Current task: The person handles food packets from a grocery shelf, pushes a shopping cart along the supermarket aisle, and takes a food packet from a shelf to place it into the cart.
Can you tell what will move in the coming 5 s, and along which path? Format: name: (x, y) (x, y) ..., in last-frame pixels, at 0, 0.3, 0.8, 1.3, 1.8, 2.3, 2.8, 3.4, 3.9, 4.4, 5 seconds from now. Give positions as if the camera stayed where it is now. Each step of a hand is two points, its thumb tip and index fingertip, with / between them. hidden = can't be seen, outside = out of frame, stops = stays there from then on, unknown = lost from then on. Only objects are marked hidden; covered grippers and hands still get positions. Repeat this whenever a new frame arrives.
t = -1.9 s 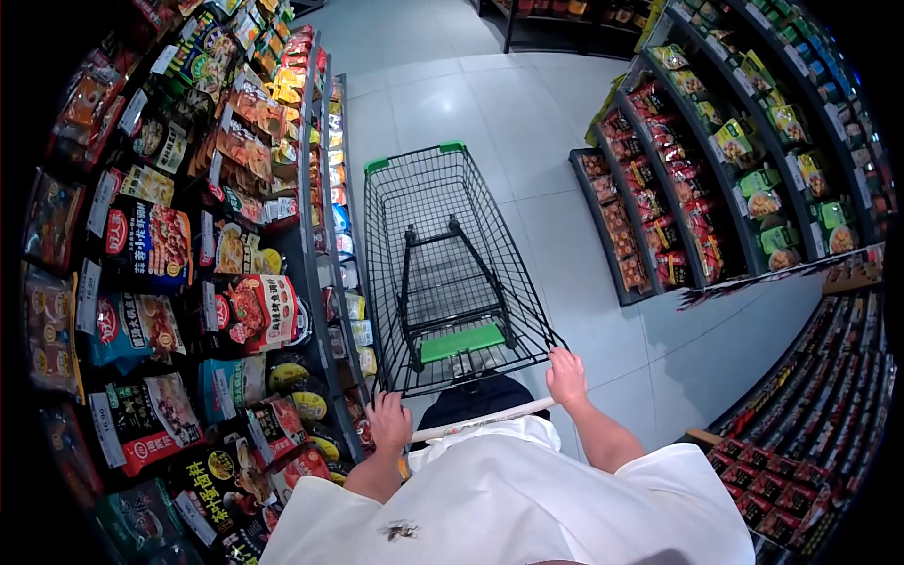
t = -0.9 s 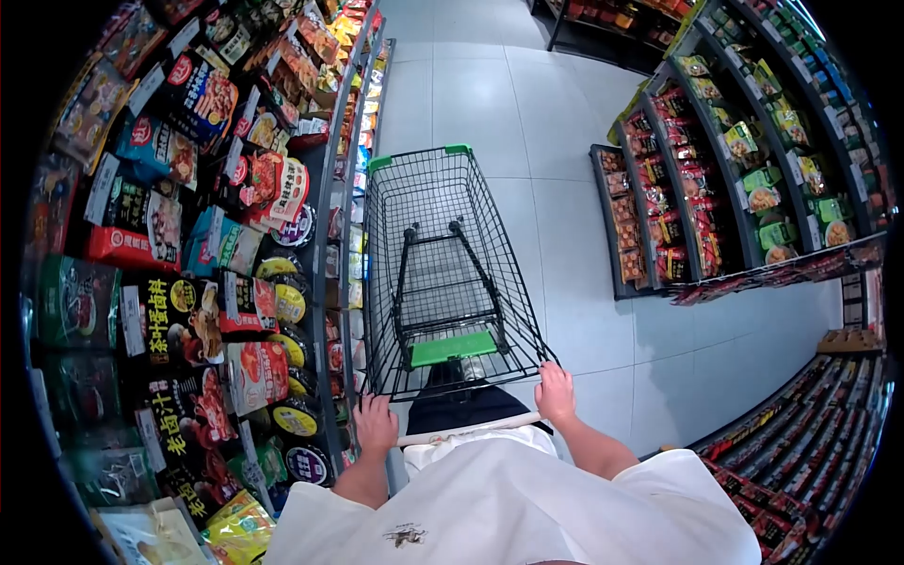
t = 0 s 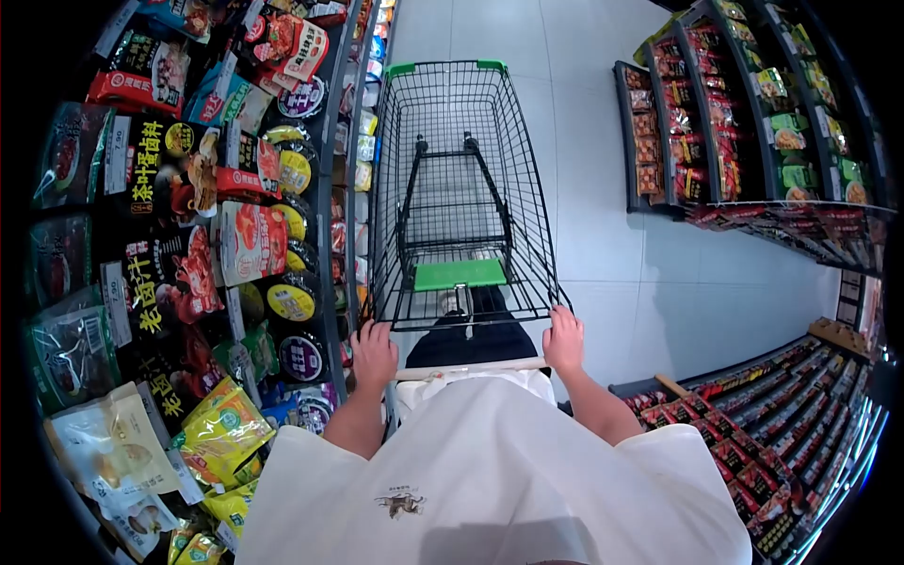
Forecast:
black wire shopping cart with green trim: (452, 201) (455, 213) (462, 228) (464, 254) (460, 272) (460, 292) (475, 314) (487, 332) (482, 342) (482, 365) (493, 391)
left hand: (391, 343)/(388, 325) (392, 352)/(388, 335) (398, 367)/(395, 350) (404, 382)/(400, 368) (407, 392)/(402, 379) (409, 408)/(404, 394) (412, 414)/(408, 401) (419, 428)/(416, 416) (416, 435)/(413, 424) (411, 447)/(410, 437) (412, 453)/(410, 443)
right hand: (551, 329)/(552, 313) (549, 343)/(551, 328) (553, 356)/(555, 340) (555, 362)/(557, 348) (555, 360)/(555, 347) (553, 377)/(554, 364) (555, 395)/(557, 382) (559, 412)/(561, 402) (554, 422)/(556, 411) (545, 441)/(548, 432) (540, 456)/(545, 448)

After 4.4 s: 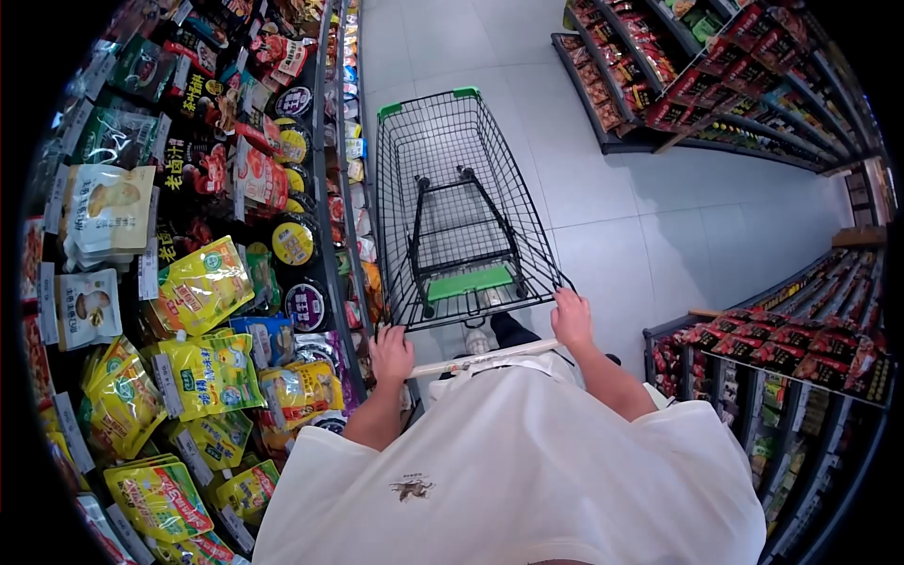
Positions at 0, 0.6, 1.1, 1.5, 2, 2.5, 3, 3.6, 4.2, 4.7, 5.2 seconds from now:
black wire shopping cart with green trim: (455, 218) (472, 241) (489, 261) (496, 282) (513, 323) (514, 360) (509, 392) (508, 432) (506, 460) (509, 489) (512, 515)
left hand: (404, 341)/(402, 329) (406, 350)/(403, 338) (413, 363)/(411, 351) (419, 383)/(417, 371) (435, 416)/(431, 403) (448, 446)/(443, 434) (443, 464)/(440, 453) (446, 491)/(443, 482) (455, 513)/(452, 504) (474, 535)/(470, 527) (489, 551)/(485, 545)
right hand: (556, 309)/(555, 297) (558, 334)/(559, 321) (563, 354)/(565, 342) (566, 369)/(568, 359) (576, 393)/(579, 387) (582, 418)/(584, 410) (575, 441)/(577, 436) (570, 471)/(572, 464) (574, 488)/(574, 480) (583, 504)/(583, 497) (590, 512)/(590, 505)

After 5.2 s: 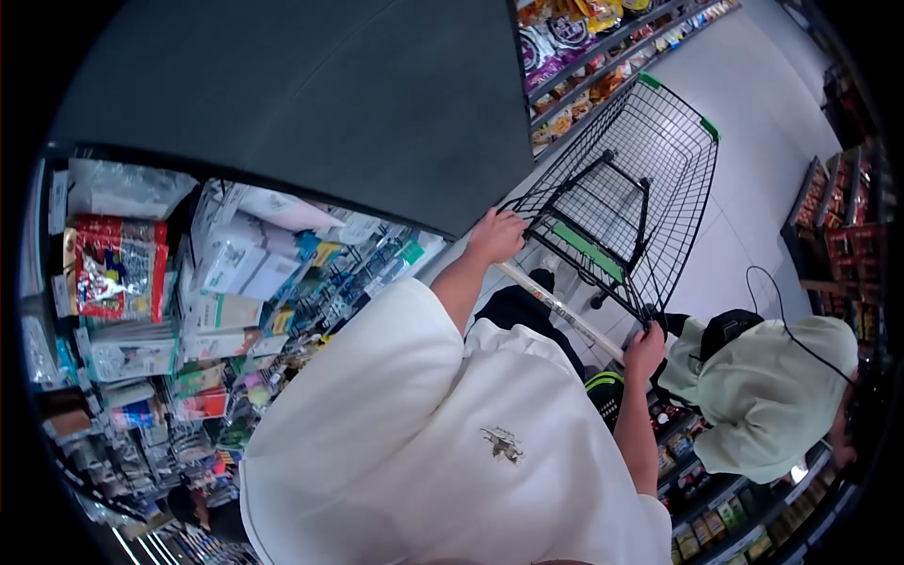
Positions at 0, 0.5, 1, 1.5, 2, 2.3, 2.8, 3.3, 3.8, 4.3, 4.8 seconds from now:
black wire shopping cart with green trim: (614, 206) (592, 222) (558, 242) (539, 255) (542, 266) (539, 278) (529, 288) (524, 305) (524, 313) (522, 313) (506, 317)
left hand: (517, 236)/(522, 227) (494, 254)/(499, 245) (466, 267)/(471, 257) (449, 277)/(456, 268) (450, 294)/(457, 280) (444, 311)/(449, 301) (439, 333)/(444, 322) (440, 343)/(445, 334) (441, 353)/(445, 342) (439, 341)/(445, 331) (431, 349)/(434, 342)
right hand: (644, 331)/(651, 323) (619, 351)/(627, 342) (589, 366)/(596, 357) (569, 377)/(578, 369) (572, 386)/(580, 377) (570, 396)/(578, 388) (566, 408)/(576, 399) (573, 413)/(580, 402) (575, 417)/(583, 407) (570, 412)/(579, 403) (561, 418)/(569, 409)

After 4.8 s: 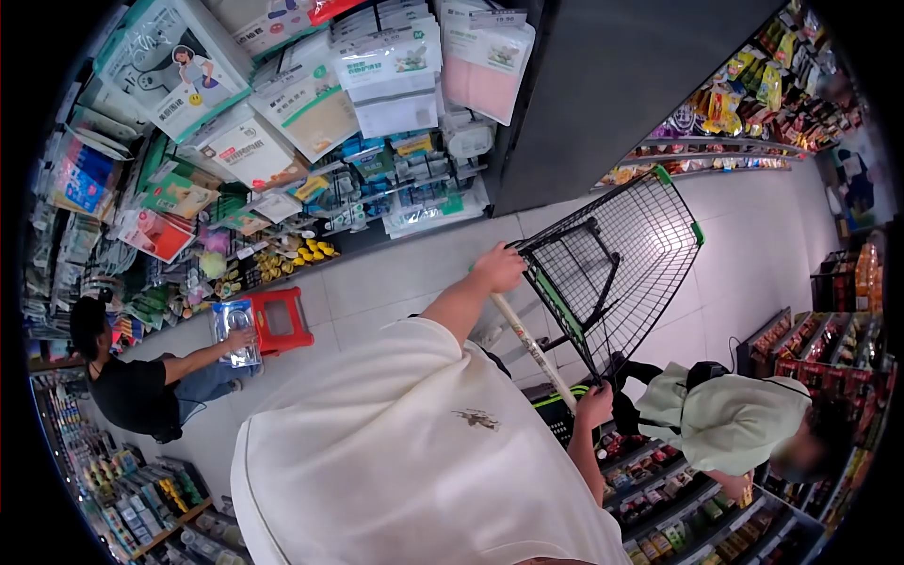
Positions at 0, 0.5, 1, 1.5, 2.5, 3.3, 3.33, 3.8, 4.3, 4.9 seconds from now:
black wire shopping cart with green trim: (599, 274) (580, 269) (557, 263) (554, 265) (563, 258) (588, 244) (591, 243) (618, 234) (645, 215) (678, 196)
left hand: (516, 276)/(518, 272) (493, 263)/(497, 259) (472, 254)/(479, 248) (458, 254)/(464, 248) (461, 252)/(468, 246) (484, 231)/(491, 227) (487, 231)/(493, 227) (512, 220)/(519, 216) (545, 198)/(550, 195) (596, 179)/(598, 177)
right hand: (597, 388)/(604, 383) (568, 386)/(576, 383) (540, 384)/(550, 381) (525, 389)/(535, 385) (530, 386)/(540, 382) (552, 368)/(560, 365) (554, 367)/(562, 364) (580, 354)/(589, 350) (613, 327)/(619, 324) (651, 303)/(657, 300)

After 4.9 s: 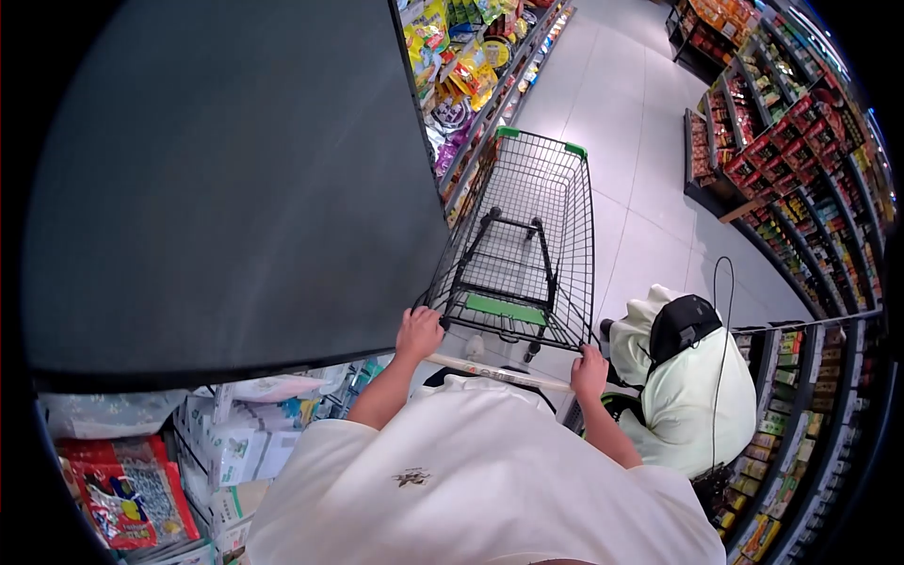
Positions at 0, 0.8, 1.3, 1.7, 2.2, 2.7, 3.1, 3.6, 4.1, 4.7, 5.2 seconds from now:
black wire shopping cart with green trim: (517, 243) (569, 167) (591, 136) (594, 114) (592, 88) (601, 72) (611, 61) (611, 47) (606, 29) (604, 19) (608, 13)
left hand: (437, 326)/(438, 316) (491, 222)/(491, 215) (520, 172)/(520, 168) (528, 145)/(528, 143) (538, 115)/(536, 114) (553, 94)/(552, 93) (567, 80)/(566, 79) (573, 63)/(571, 63) (569, 41)/(569, 40) (574, 27)/(573, 28) (579, 19)/(577, 20)
right hand: (579, 359)/(582, 349) (618, 271)/(620, 264) (635, 225)/(636, 221) (638, 197)/(639, 192) (641, 163)/(641, 159) (649, 138)/(648, 134) (656, 118)/(655, 116) (655, 97)/(654, 96) (646, 72)/(646, 72) (644, 56)/(644, 56) (644, 46)/(644, 46)

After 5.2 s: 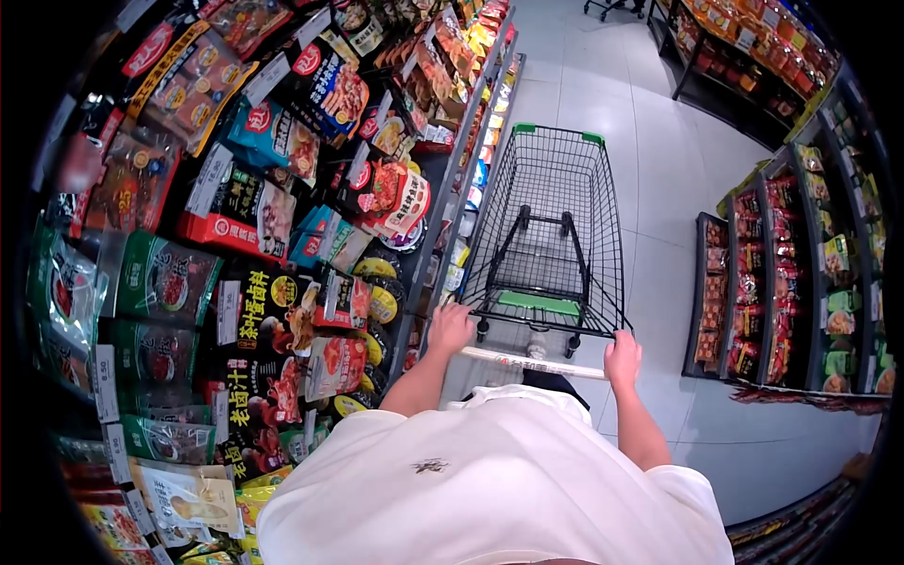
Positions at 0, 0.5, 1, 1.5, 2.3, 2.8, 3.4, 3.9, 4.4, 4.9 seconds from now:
black wire shopping cart with green trim: (547, 237) (554, 201) (552, 178) (545, 159) (540, 124) (550, 106) (557, 87) (562, 77) (559, 67) (554, 54)
left hand: (468, 319)/(469, 310) (482, 286)/(482, 278) (482, 264)/(483, 257) (482, 238)/(482, 232) (487, 191)/(486, 187) (500, 167)/(498, 163) (513, 138)/(512, 136) (520, 125)/(518, 123) (519, 111)/(518, 110) (513, 93)/(512, 92)
right hand: (614, 344)/(617, 334) (626, 300)/(628, 291) (626, 276)/(627, 268) (622, 252)/(623, 243) (621, 205)/(620, 199) (627, 181)/(626, 174) (632, 151)/(631, 147) (634, 134)/(632, 130) (629, 123)/(629, 120) (620, 105)/(618, 101)

